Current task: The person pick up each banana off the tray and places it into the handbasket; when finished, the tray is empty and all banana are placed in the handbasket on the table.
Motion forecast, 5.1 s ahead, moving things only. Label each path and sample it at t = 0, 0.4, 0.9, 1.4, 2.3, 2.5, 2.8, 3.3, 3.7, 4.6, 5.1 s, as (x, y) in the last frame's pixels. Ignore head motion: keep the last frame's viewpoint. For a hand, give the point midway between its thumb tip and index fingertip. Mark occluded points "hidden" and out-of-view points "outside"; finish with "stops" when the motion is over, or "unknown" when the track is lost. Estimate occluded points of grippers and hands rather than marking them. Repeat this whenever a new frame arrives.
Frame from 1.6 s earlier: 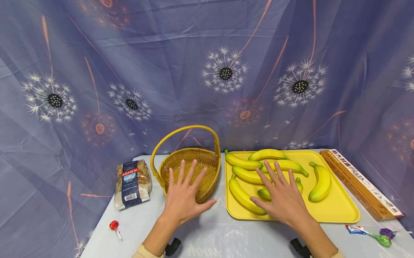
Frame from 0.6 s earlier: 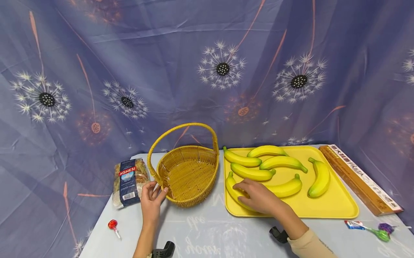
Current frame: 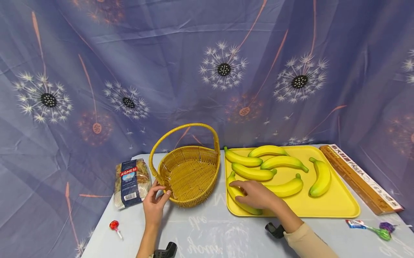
yellow banana: (237, 199) (238, 198) (233, 203) (228, 191) (186, 160) (182, 160) (181, 161) (184, 163) (183, 165) (187, 161) (187, 161)
right hand: (234, 194) (237, 192) (231, 195) (231, 186) (188, 160) (184, 159) (185, 161) (187, 161) (186, 163) (184, 163) (221, 160)

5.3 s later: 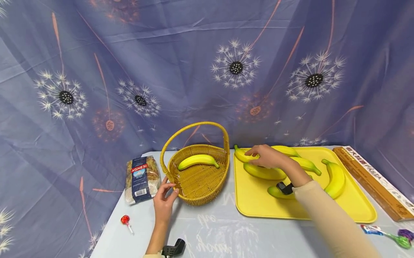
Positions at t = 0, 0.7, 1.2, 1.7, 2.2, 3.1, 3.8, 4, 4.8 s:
yellow banana: (265, 173) (257, 178) (250, 187) (249, 191) (246, 192) (209, 161) (192, 166) stops
right hand: (249, 160) (258, 176) (248, 175) (249, 179) (252, 184) (214, 161) (195, 164) stops

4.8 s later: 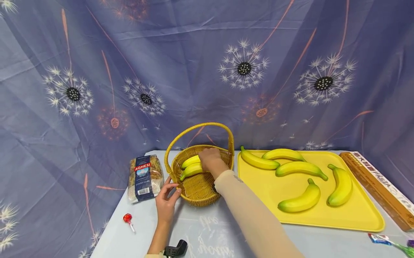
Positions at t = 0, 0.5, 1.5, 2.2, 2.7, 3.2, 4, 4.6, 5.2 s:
yellow banana: (258, 162) (258, 162) (256, 161) (253, 173) (250, 172) (247, 171) (212, 170) (197, 176) (196, 179)
right hand: (201, 164) (197, 164) (257, 163) (253, 167) (249, 166) (244, 162) (216, 166) (205, 171) (204, 176)

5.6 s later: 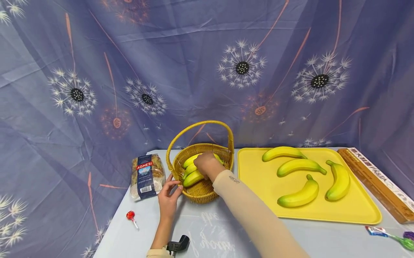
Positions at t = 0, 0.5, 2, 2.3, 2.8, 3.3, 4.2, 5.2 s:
yellow banana: (303, 197) (303, 197) (303, 197) (303, 197) (305, 201) (288, 197) (249, 179) (201, 187)
right hand: (204, 176) (203, 175) (243, 168) (273, 180) (303, 199) (286, 196) (245, 180) (196, 185)

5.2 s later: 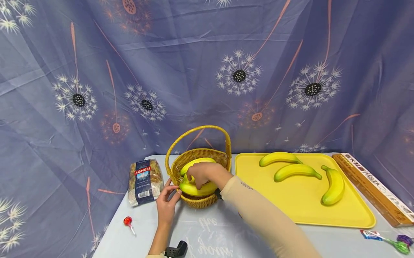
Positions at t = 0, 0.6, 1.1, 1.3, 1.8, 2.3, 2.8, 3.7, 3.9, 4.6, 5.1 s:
yellow banana: (297, 170) (297, 170) (297, 170) (297, 170) (297, 170) (297, 170) (289, 177) (281, 186) (273, 184) (225, 172) (196, 167)
right hand: (194, 189) (198, 194) (196, 190) (198, 186) (223, 171) unknown

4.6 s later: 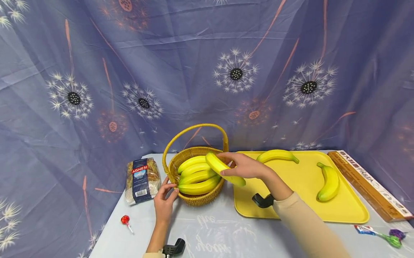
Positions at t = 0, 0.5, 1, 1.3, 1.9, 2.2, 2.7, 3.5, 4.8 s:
yellow banana: (222, 169) (193, 165) (180, 172) (178, 174) stops
yellow banana: (278, 154) (278, 154) (278, 154) (278, 154) (278, 154) (278, 154) (278, 154) (271, 155) (260, 162)
right hand: (218, 165) (187, 158) (180, 167) (178, 169) (179, 173) (180, 172) (195, 163) (273, 151) (264, 161)

